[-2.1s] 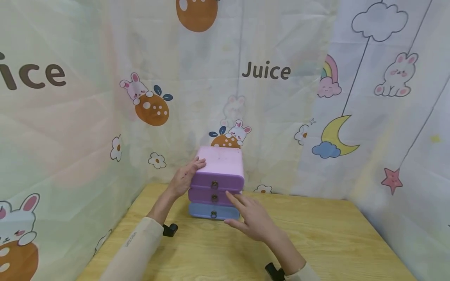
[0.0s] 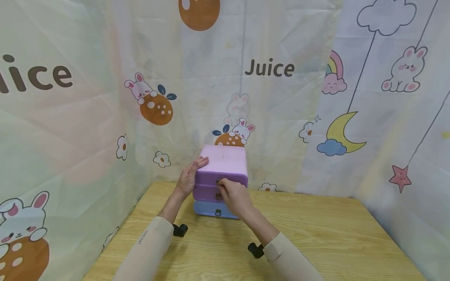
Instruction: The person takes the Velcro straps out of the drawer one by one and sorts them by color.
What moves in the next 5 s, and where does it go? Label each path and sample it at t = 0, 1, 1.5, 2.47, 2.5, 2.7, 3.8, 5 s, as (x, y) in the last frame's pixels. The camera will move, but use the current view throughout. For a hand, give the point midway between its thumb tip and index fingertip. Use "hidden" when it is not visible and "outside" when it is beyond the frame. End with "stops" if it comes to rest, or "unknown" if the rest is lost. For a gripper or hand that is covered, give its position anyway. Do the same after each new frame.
purple top drawer: (221, 180) (220, 183) (219, 186) (217, 190) (217, 191) (217, 194) (214, 199) (215, 201)
right hand: (219, 187) (219, 193) (219, 197) (217, 204) (216, 205) (216, 209) (215, 213) (227, 197)

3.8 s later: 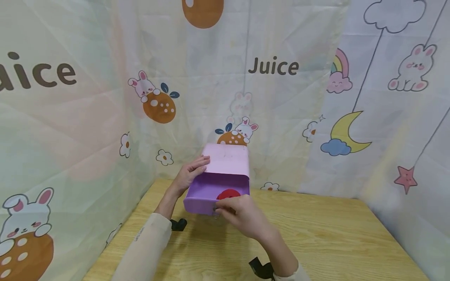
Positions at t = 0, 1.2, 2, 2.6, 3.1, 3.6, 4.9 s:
red Velcro strap roll: (228, 195) (228, 195) (233, 195) (235, 194) (235, 191) (238, 186) (267, 183)
right hand: (217, 212) (229, 196) (231, 196) (234, 200) (233, 199) (235, 192) (265, 186)

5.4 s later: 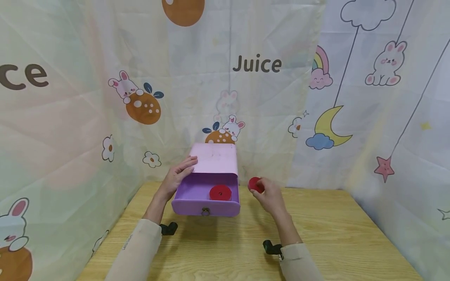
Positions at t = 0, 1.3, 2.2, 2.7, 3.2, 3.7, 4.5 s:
red Velcro strap roll: (257, 186) (256, 201) stops
right hand: (255, 190) (257, 204) (253, 185) (238, 179) (224, 190) (224, 196) (222, 201)

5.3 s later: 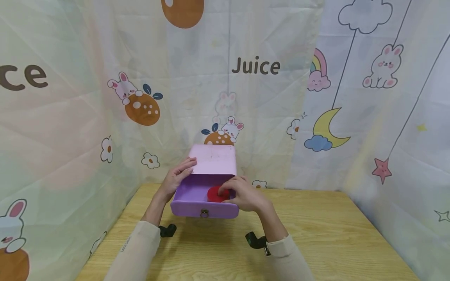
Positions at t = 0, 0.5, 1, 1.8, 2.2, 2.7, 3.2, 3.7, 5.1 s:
red Velcro strap roll: (218, 194) (218, 187) (229, 180) (243, 181) (250, 184) (254, 203) (257, 215) stops
right hand: (221, 201) (220, 194) (232, 187) (244, 186) (250, 191) (256, 210) (259, 221) (260, 223) (247, 180)

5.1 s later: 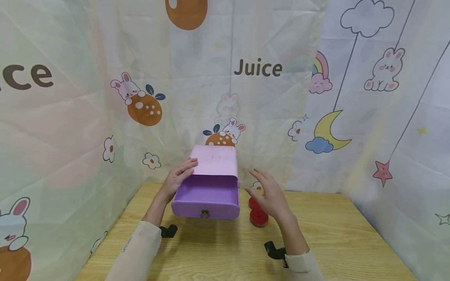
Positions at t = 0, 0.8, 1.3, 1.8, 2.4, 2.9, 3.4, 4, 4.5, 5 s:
purple top drawer: (206, 202) (206, 202) (206, 202) (206, 202) (206, 201) (207, 201) (209, 192) (210, 184) (211, 181) (211, 180)
right hand: (249, 181) (219, 200) (206, 215) (201, 228) (207, 237) (209, 221) (209, 207) (211, 194) (210, 189) (210, 188)

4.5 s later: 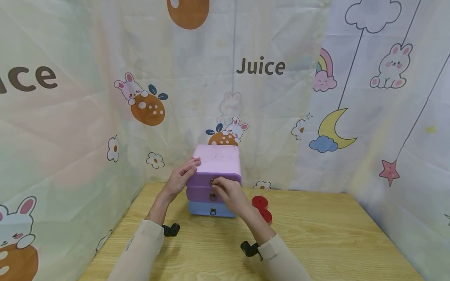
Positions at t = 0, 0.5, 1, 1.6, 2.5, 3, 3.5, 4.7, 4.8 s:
right hand: (213, 188) (213, 187) (213, 201) (212, 207) (214, 202) (213, 201) (213, 202) (212, 213) (212, 213)

